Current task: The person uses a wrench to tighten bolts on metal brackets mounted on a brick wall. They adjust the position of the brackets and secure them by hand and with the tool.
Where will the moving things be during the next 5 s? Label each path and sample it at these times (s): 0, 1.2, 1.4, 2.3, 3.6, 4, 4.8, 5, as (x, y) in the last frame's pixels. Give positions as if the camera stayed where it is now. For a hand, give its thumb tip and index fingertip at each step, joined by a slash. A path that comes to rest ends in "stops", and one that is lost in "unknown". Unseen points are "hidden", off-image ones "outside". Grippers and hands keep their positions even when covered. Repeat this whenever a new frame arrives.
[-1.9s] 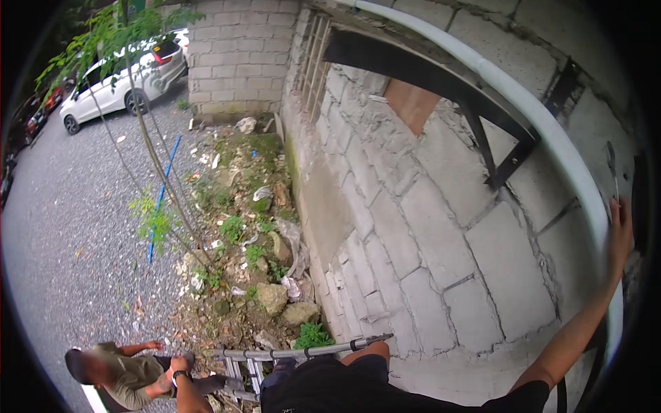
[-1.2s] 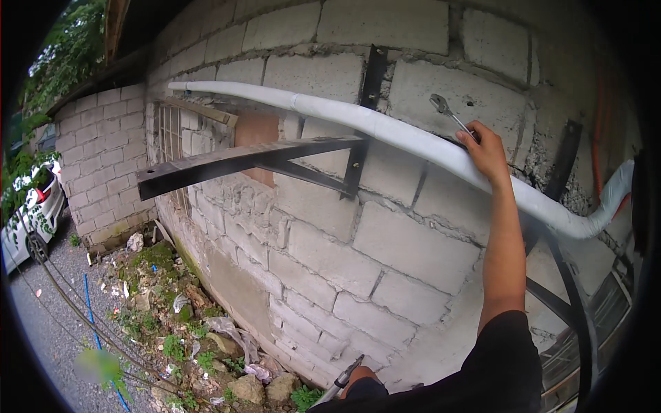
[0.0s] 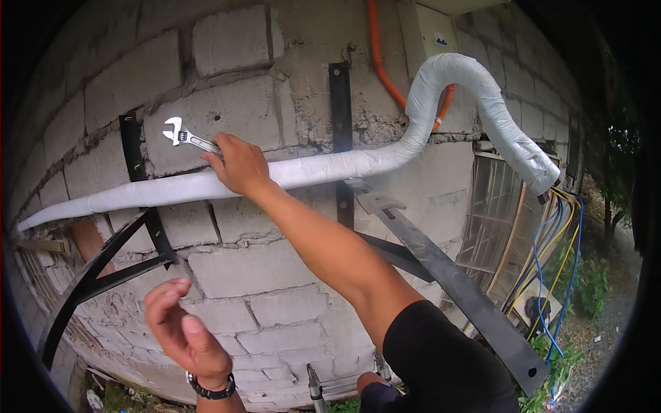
adjustable wrench: (196, 140) hidden hidden (322, 217) (295, 176) (286, 150) (290, 147) (289, 160)
black metal bracket: (98, 263) (98, 263) (98, 263) (98, 263) (95, 272) (92, 266) (73, 286) (100, 337)
left hand: (191, 329)/(173, 299) (466, 279)/(455, 248) (463, 279)/(450, 251) (122, 301)/(108, 311) (80, 266)/(79, 263) (71, 267)/(72, 267) (54, 285)/(53, 280) (78, 332)/(77, 329)
right hand: (203, 158)/(215, 150) (440, 289)/(442, 278) (444, 277)/(440, 266) (414, 241)/(418, 223) (266, 179)/(274, 156) (260, 159)/(266, 135) (259, 153)/(266, 130) (261, 164)/(267, 144)

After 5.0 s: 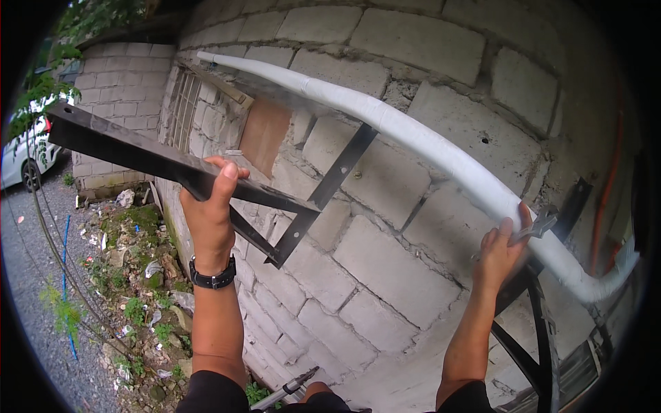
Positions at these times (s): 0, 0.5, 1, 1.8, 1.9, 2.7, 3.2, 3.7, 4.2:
adjustable wrench: (529, 231) (500, 238) (521, 237) (469, 335) (471, 352) hidden hidden hidden hidden
black metal bracket: (232, 191) (151, 372) outside hidden hidden hidden hidden hidden hidden
left hand: (231, 166)/(227, 163) (140, 357)/(135, 359) outside (197, 352)/(191, 346) (245, 329)/(240, 316) unknown
right hand: (512, 215)/(522, 203) (480, 225)/(494, 212) (503, 236)/(511, 227) (467, 339)/(468, 321) (472, 353)/(470, 341) unknown

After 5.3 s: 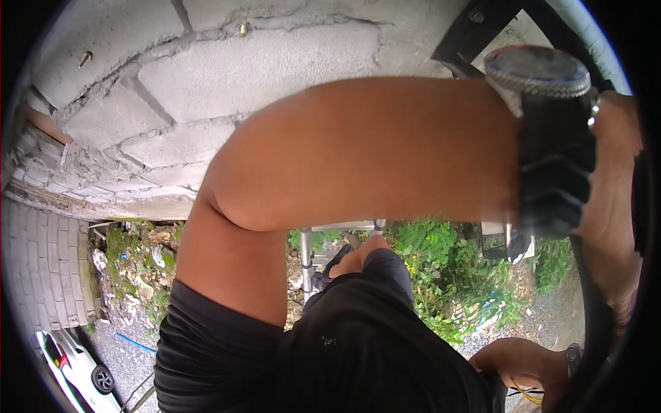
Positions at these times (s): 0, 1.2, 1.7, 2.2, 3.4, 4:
left hand: (603, 339)/(599, 217) (578, 345)/(600, 227) (594, 335)/(614, 241) (606, 333)/(621, 259) unknown

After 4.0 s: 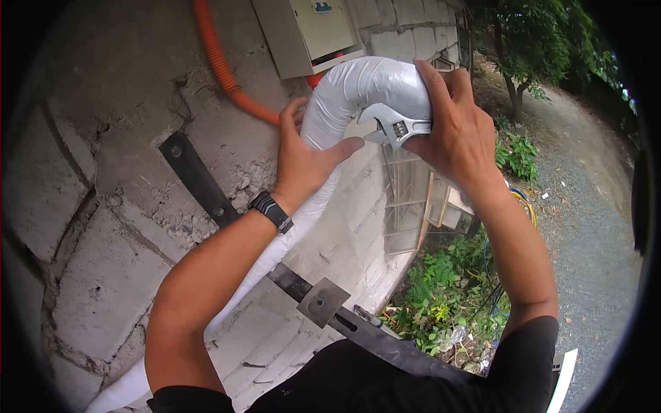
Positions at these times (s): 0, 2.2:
adjustable wrench: (411, 127) (393, 116)
left hand: (359, 143)/(311, 106) (350, 140)/(349, 158)
right hand: (413, 133)/(421, 68) (398, 114)/(390, 73)

